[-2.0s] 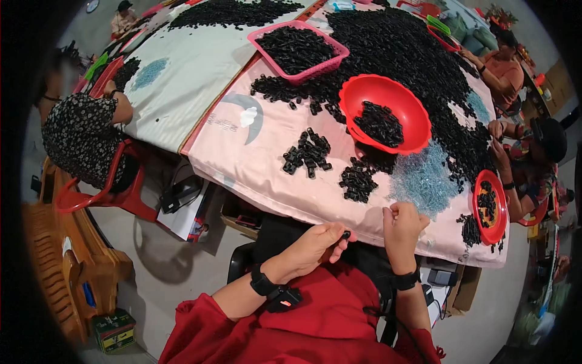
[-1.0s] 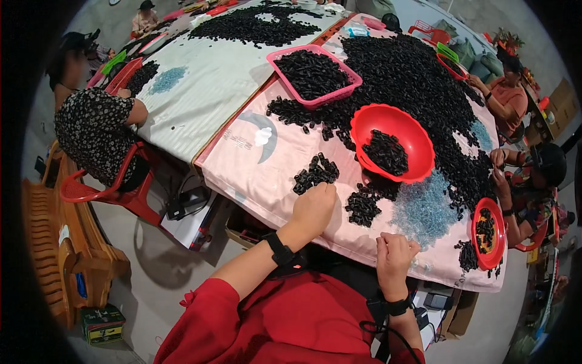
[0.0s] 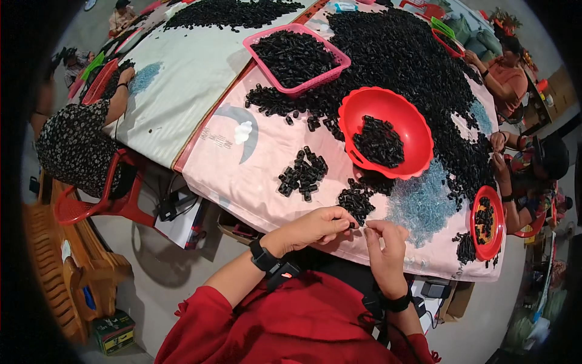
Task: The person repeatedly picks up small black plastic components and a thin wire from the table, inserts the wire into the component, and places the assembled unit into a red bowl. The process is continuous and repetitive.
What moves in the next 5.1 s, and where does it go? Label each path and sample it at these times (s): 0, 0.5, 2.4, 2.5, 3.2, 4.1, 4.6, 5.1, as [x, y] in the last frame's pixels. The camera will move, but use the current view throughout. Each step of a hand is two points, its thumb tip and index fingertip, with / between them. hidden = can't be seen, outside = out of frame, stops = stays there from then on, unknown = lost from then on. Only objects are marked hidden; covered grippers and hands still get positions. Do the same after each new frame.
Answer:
black plastic tube component: [352, 225] [352, 229] [353, 230] [353, 230] [354, 233] [359, 244] stops
small black plastic insert: hidden hidden [370, 226] [369, 226] [357, 229] [362, 241] hidden hidden
left hand: [350, 220]/[355, 228] [350, 225]/[354, 229] [349, 229]/[353, 232] [350, 229]/[353, 232] [352, 232]/[353, 235] [356, 242]/[356, 248] [359, 243]/[357, 249] [355, 247]/[348, 260]
right hand: [366, 232]/[368, 226] [357, 232]/[358, 225] [372, 230]/[371, 221] [371, 231]/[369, 221] [360, 233]/[359, 224] [354, 255]/[363, 234] [351, 257]/[361, 239] [349, 263]/[357, 250]

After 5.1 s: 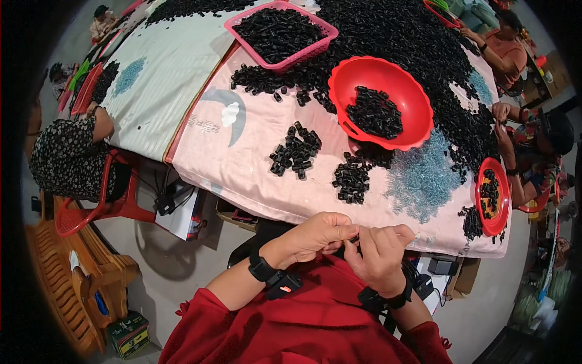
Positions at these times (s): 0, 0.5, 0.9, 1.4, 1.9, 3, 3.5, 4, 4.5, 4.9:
black plastic tube component: [357, 224] [355, 223] [353, 217] [350, 208] [356, 159] hidden hidden hidden hidden hidden
left hand: [355, 225]/[349, 239] [351, 217]/[352, 227] [345, 206]/[365, 214] [338, 187]/[361, 210] [353, 143]/[369, 155] [299, 128]/[300, 126] [316, 161]/[315, 156] [318, 155]/[324, 148] [326, 162]/[324, 155] [333, 172]/[334, 162]
right hand: [350, 243]/[358, 229] [387, 202]/[388, 192] [389, 198]/[391, 192] [386, 198]/[388, 188] stops

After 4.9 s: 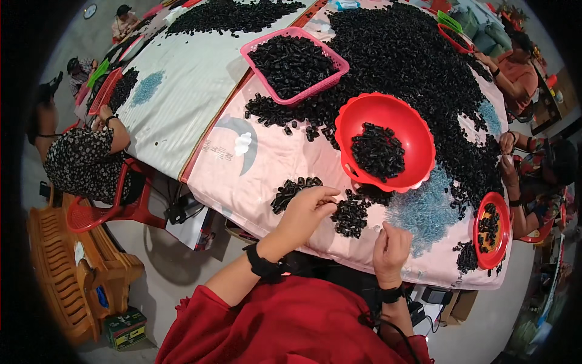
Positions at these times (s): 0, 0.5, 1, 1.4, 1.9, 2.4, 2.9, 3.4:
black plastic tube component: hidden [340, 222] [351, 246] [354, 249] stops
thin wire spring: hidden hidden [376, 229] [360, 243] hidden hidden hidden hidden
left hand: [334, 207]/[336, 197] [336, 221]/[343, 220] [348, 243]/[356, 244] [350, 248]/[358, 245] [351, 250]/[358, 247] [351, 252]/[358, 249] [350, 271]/[355, 270] [347, 251]/[357, 251]
right hand: [386, 231]/[385, 223] [385, 230]/[386, 223] [377, 239]/[380, 232] [365, 251]/[366, 245] [361, 254]/[360, 246] [359, 258]/[358, 248] [357, 240]/[362, 235] [364, 243]/[367, 238]

